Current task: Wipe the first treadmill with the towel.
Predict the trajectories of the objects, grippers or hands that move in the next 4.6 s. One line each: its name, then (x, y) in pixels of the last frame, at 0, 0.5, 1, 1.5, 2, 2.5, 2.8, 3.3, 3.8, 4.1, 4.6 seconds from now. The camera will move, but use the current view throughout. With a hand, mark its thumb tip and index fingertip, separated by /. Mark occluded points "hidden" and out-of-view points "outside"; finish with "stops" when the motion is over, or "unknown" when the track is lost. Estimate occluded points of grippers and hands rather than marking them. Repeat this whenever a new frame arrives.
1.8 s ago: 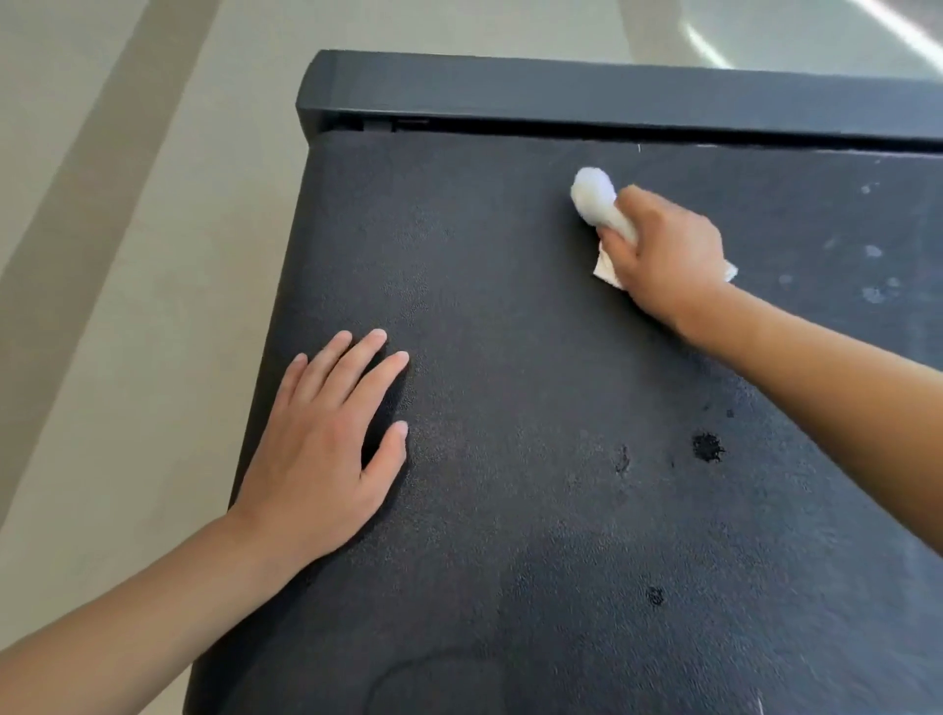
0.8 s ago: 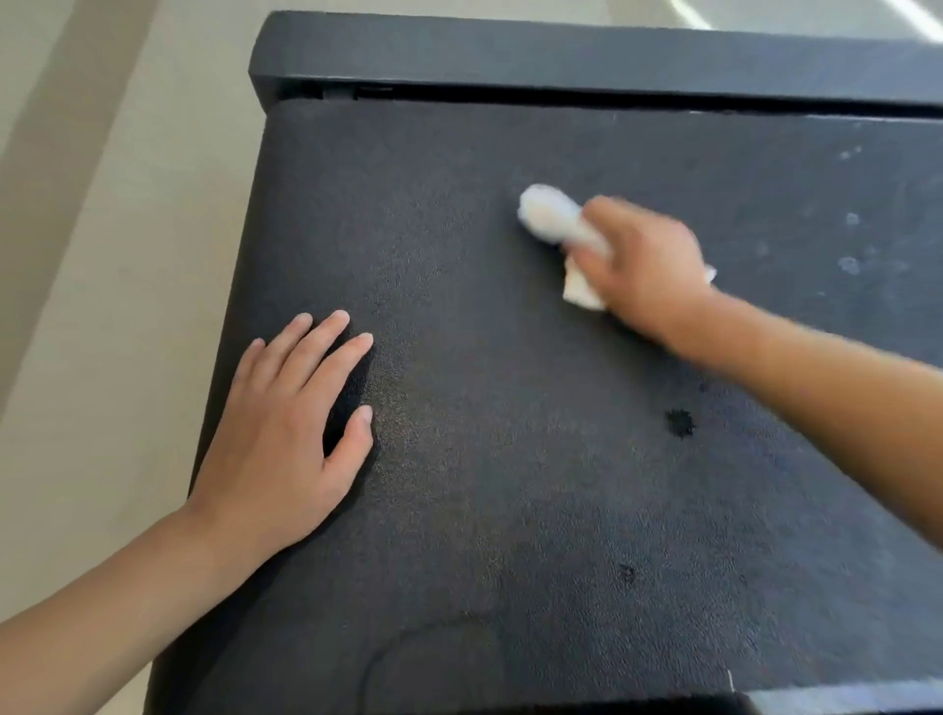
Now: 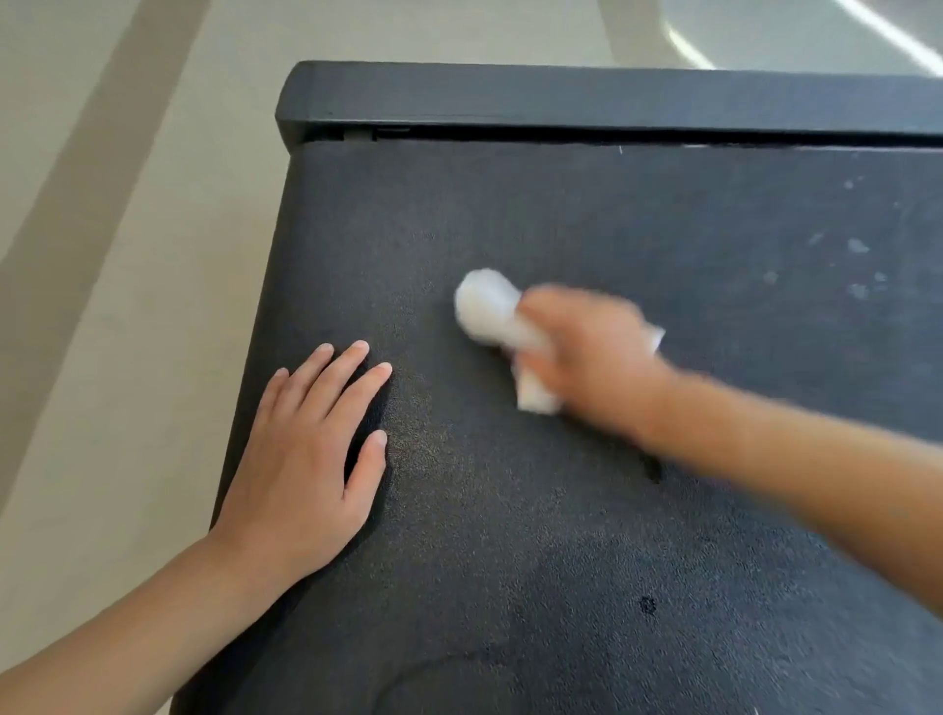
white towel: (508, 326) (569, 185) (621, 156) (693, 205) (644, 467) (615, 466) (563, 384) (656, 218) (718, 191) (424, 671) (483, 526)
left hand: (374, 433)/(383, 371) (377, 431)/(385, 370) (366, 436)/(389, 375) (366, 436)/(387, 377) (532, 428)/(553, 388) (515, 433)/(542, 391) (429, 444)/(453, 395) (419, 443)/(448, 396) stops
right hand: (521, 353)/(533, 347) (571, 188)/(580, 184) (623, 157)/(636, 154) (681, 213)/(707, 218) (667, 495)/(673, 470) (634, 484)/(637, 460) (567, 404)/(583, 392) (660, 230)/(677, 235) (717, 203)/(729, 214) (492, 635)/(499, 611) (531, 498)/(540, 494)

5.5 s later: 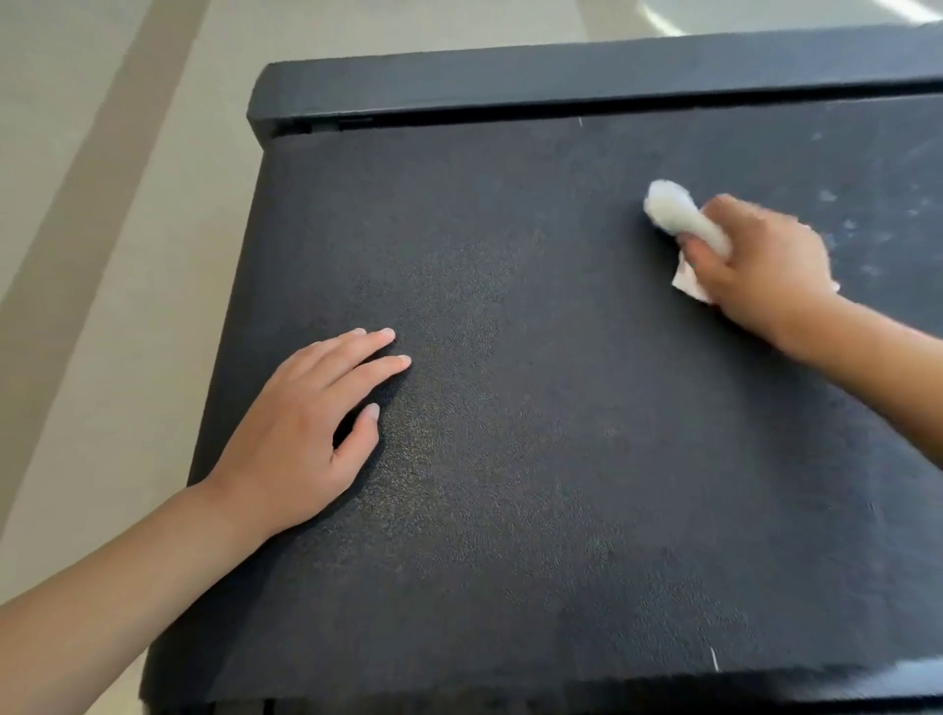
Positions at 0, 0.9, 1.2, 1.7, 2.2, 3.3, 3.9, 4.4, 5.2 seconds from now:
white towel: (690, 224) (417, 538) (639, 199) (461, 397) (383, 400) (428, 522) (655, 564) (714, 375) (722, 532)
left hand: (371, 406)/(402, 362) (374, 407)/(402, 362) (371, 409)/(403, 363) (376, 409)/(403, 363) (363, 401)/(359, 343) (471, 370)/(502, 340) (598, 384)/(616, 351) (631, 365)/(625, 318) (638, 339)/(653, 299)
right hand: (666, 245)/(701, 239) (458, 564)/(461, 535) (643, 209)/(658, 210) (487, 408)/(486, 405) (418, 428)/(428, 409) (453, 560)/(460, 528) (704, 604)/(685, 570) (739, 397)/(742, 377) (730, 484)/(704, 458)

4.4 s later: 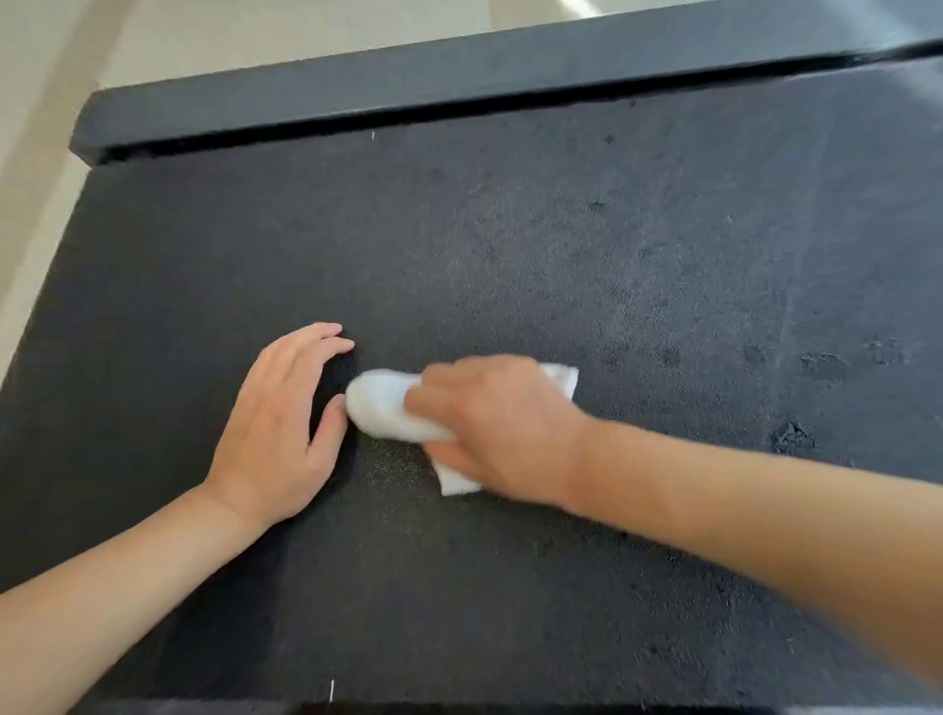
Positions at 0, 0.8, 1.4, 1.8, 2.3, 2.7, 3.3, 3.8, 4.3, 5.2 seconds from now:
white towel: (398, 411) (406, 564) (377, 420) (371, 170) (356, 138) (537, 160) (499, 168) (397, 353) (325, 499) (494, 184)
left hand: (338, 398)/(351, 349) (350, 372)/(383, 328) (316, 337)/(327, 287) (310, 328)/(317, 282) (294, 330)/(308, 304) (291, 329)/(305, 303) (279, 328)/(302, 302) (287, 344)/(308, 300) (287, 360)/(307, 312) (286, 388)/(308, 336)
right hand: (424, 433)/(433, 412) (424, 517)/(425, 487) (396, 436)/(402, 417) (372, 182)/(387, 177) (366, 149)/(373, 143) (528, 173)/(559, 173) (493, 177)/(519, 179) (424, 370)/(423, 363) (360, 528)/(373, 507) (472, 186)/(504, 181)

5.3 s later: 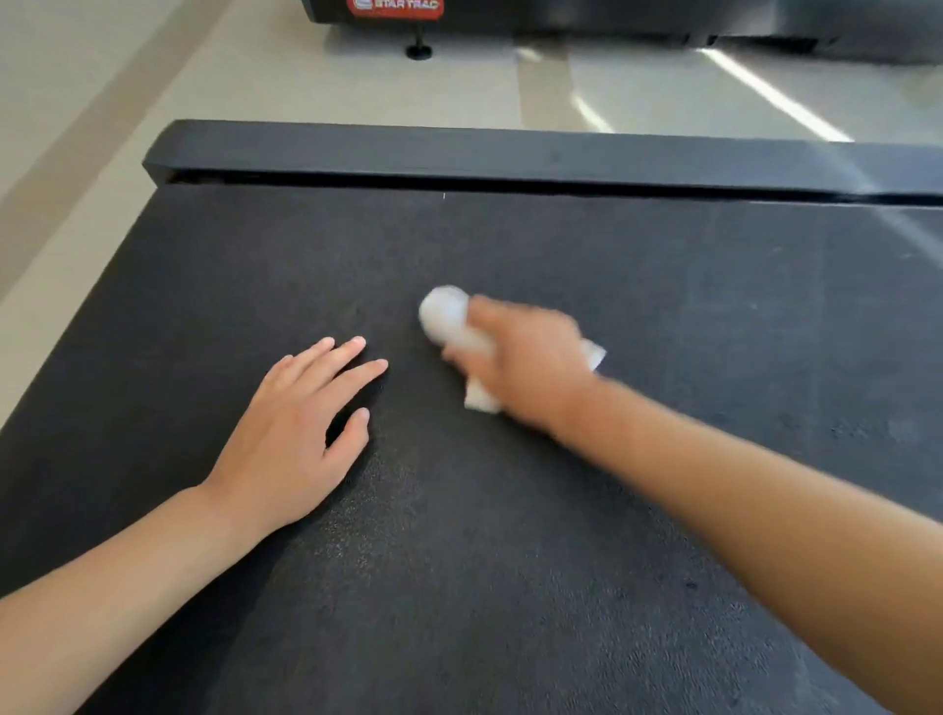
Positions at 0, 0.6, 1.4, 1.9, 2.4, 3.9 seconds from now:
white towel: (461, 330) (487, 377) (401, 553) (343, 667) (343, 628) (592, 241)
left hand: (360, 412)/(378, 366) (359, 411)/(379, 364) (359, 410)/(379, 364) (350, 415)/(373, 369) (338, 411)/(358, 371) (346, 402)/(371, 361)
right hand: (449, 348)/(479, 338) (476, 392)/(515, 386) (430, 559)/(447, 540) (394, 703)/(414, 662) (384, 673)/(395, 641) (582, 240)/(610, 248)

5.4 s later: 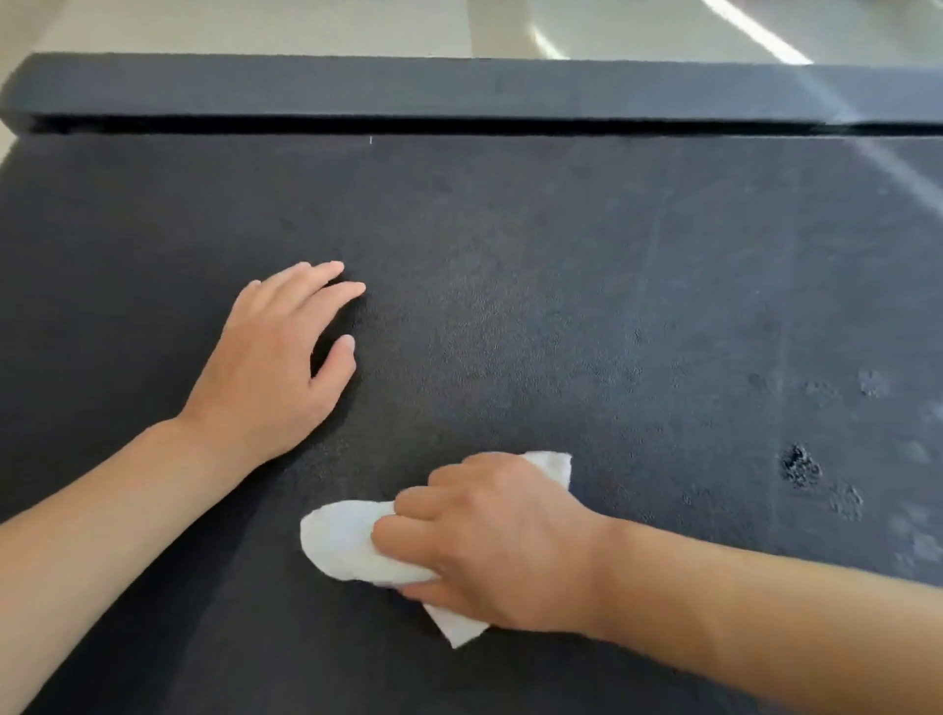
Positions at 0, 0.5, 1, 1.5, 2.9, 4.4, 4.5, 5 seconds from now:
white towel: (364, 547) (345, 277) (437, 146) (530, 148) (361, 479) (429, 309) (353, 441) (438, 297)
left hand: (348, 341)/(358, 293) (340, 339)/(353, 304) (339, 337)/(339, 303) (318, 339)/(324, 308) (283, 374)/(303, 329) (279, 400)/(303, 339) stops
right hand: (404, 592)/(417, 554) (354, 288)/(383, 280) (430, 174)/(449, 148) (527, 161)/(547, 150) (377, 514)/(394, 484) (431, 331)/(458, 317) (370, 473)/(396, 452) (448, 314)/(470, 304)

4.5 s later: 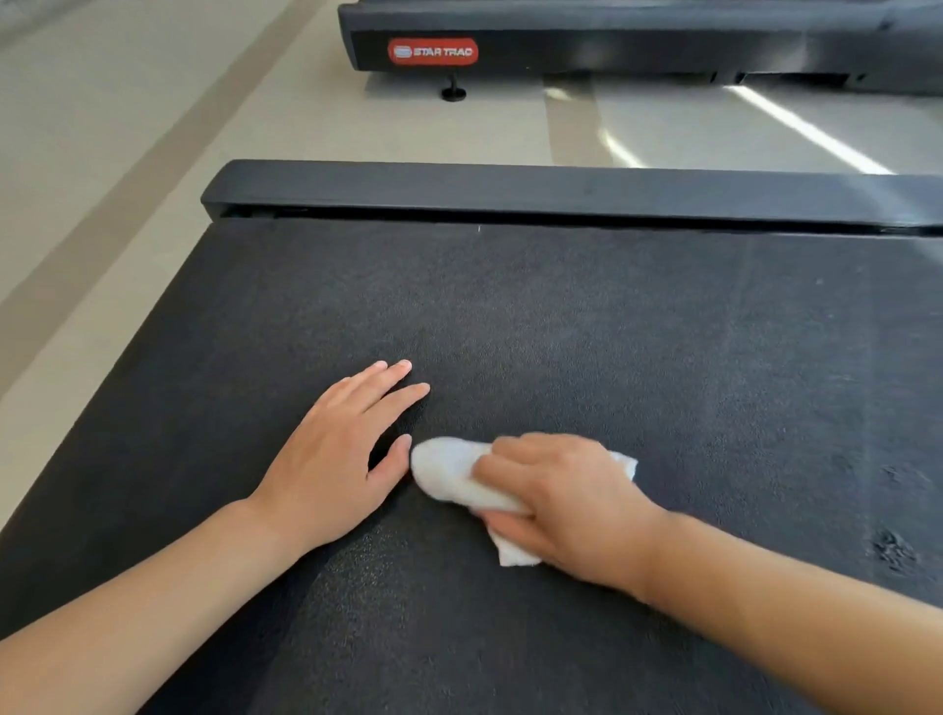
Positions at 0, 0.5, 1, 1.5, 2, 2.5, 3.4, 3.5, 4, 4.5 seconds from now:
white towel: (467, 478) (538, 361) (619, 306) (637, 291) (559, 358) (397, 702) (631, 269) (595, 278) (475, 246) (349, 304)
left hand: (406, 438)/(422, 388) (405, 437)/(422, 390) (400, 442)/(420, 395) (399, 442)/(417, 397) (388, 426)/(405, 385) (389, 437)/(403, 390) (378, 444)/(399, 398) (360, 443)/(384, 400) (269, 404)/(291, 368) (247, 373)/(254, 338)
right hand: (482, 507)/(502, 492) (546, 376)/(566, 369) (621, 320)/(635, 320) (629, 300)/(648, 302) (571, 376)/(579, 368) (445, 699)/(449, 695) (628, 279)/(644, 272) (594, 293)/(609, 289) (465, 262)/(483, 252) (350, 320)/(364, 306)

